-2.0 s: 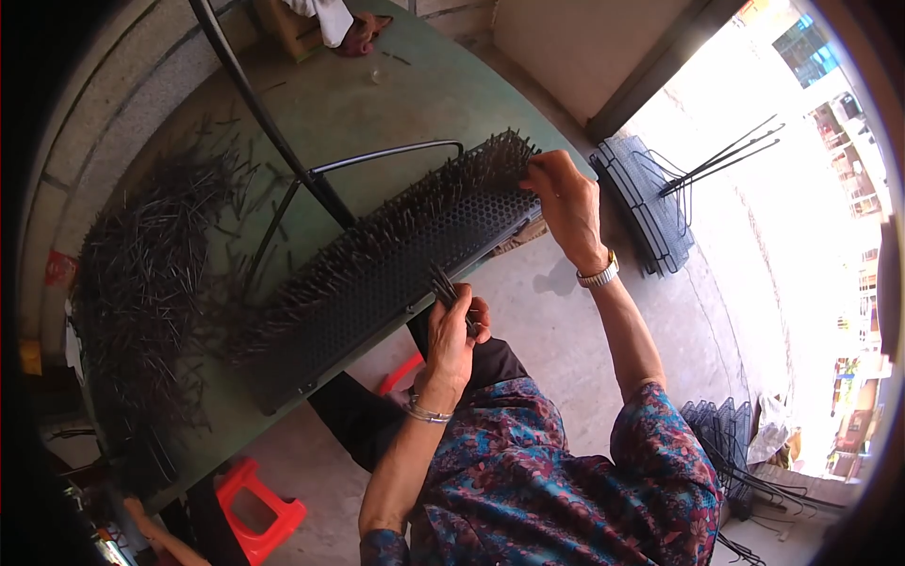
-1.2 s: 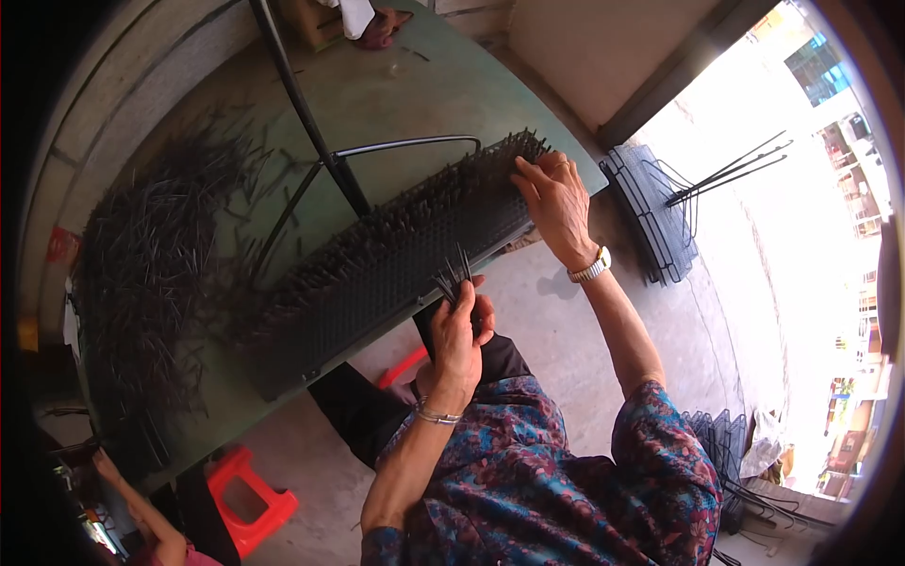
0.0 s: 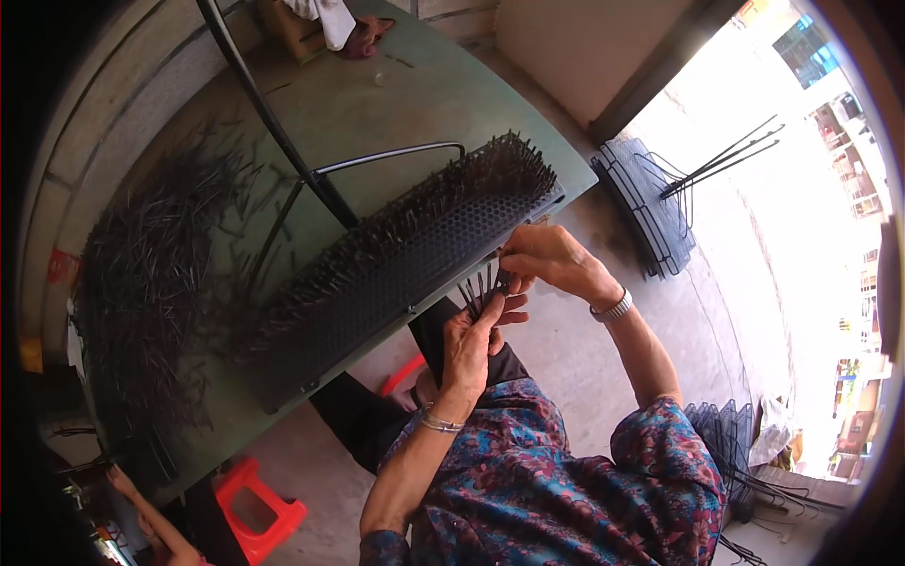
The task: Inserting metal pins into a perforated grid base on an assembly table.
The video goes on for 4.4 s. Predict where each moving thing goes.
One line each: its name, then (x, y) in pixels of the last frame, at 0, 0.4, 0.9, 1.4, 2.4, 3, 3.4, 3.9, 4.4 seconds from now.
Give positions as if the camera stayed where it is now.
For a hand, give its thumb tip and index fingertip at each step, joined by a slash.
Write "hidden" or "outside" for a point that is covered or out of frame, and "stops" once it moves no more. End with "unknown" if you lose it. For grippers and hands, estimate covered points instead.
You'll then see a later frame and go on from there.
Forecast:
bunch of thin black pins: (479, 293) (456, 283) (457, 288) (457, 290) (459, 289) (459, 289) (460, 289) (464, 288) (480, 297)
left hand: (500, 294)/(515, 290) (472, 279)/(487, 276) (467, 285)/(487, 283) (467, 288)/(484, 287) (470, 289)/(485, 289) (471, 291)/(487, 292) (470, 293)/(486, 292) (476, 292)/(492, 293) (497, 295)/(513, 293)
right hand: (507, 260)/(507, 263) (542, 192)/(539, 189) (544, 172)/(546, 168) (542, 169)/(543, 163) (520, 183)/(520, 177) (527, 176)/(530, 170) (525, 178)/(524, 172) (523, 187)/(523, 170) (497, 271)/(491, 271)

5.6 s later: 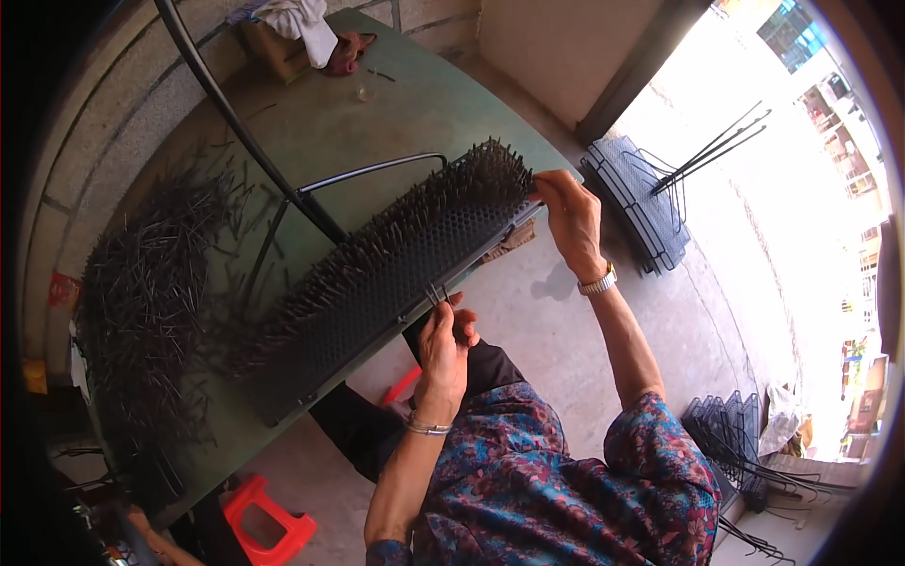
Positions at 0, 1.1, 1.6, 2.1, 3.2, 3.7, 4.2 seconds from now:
bunch of thin black pins: (437, 296) (464, 296) (475, 297) (487, 305) hidden hidden hidden
left hand: (442, 300)/(461, 296) (467, 304)/(489, 306) (478, 304)/(503, 306) (488, 310)/(510, 313) (465, 327)/(485, 328) (458, 333)/(475, 331) (364, 375)/(398, 371)
right hand: (544, 186)/(541, 179) (522, 203)/(521, 191) (482, 282)/(478, 286) (488, 291)/(485, 291) (504, 174)/(504, 165) (490, 187)/(489, 178) (472, 224)/(465, 216)

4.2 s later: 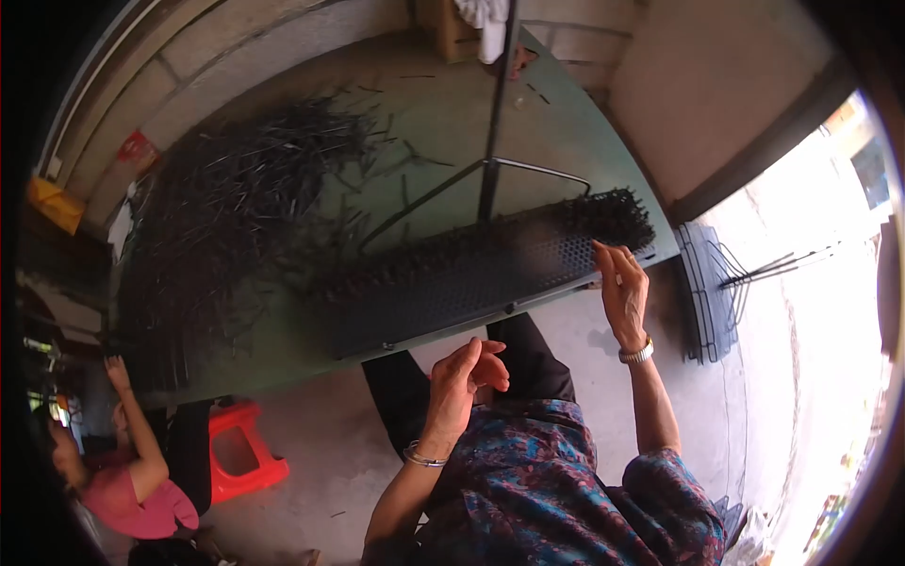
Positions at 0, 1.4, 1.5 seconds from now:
left hand: (474, 340)/(500, 350) (265, 193)/(293, 195) (265, 191)/(293, 192)
right hand: (604, 253)/(598, 244) (261, 173)/(303, 149) (262, 173)/(302, 147)

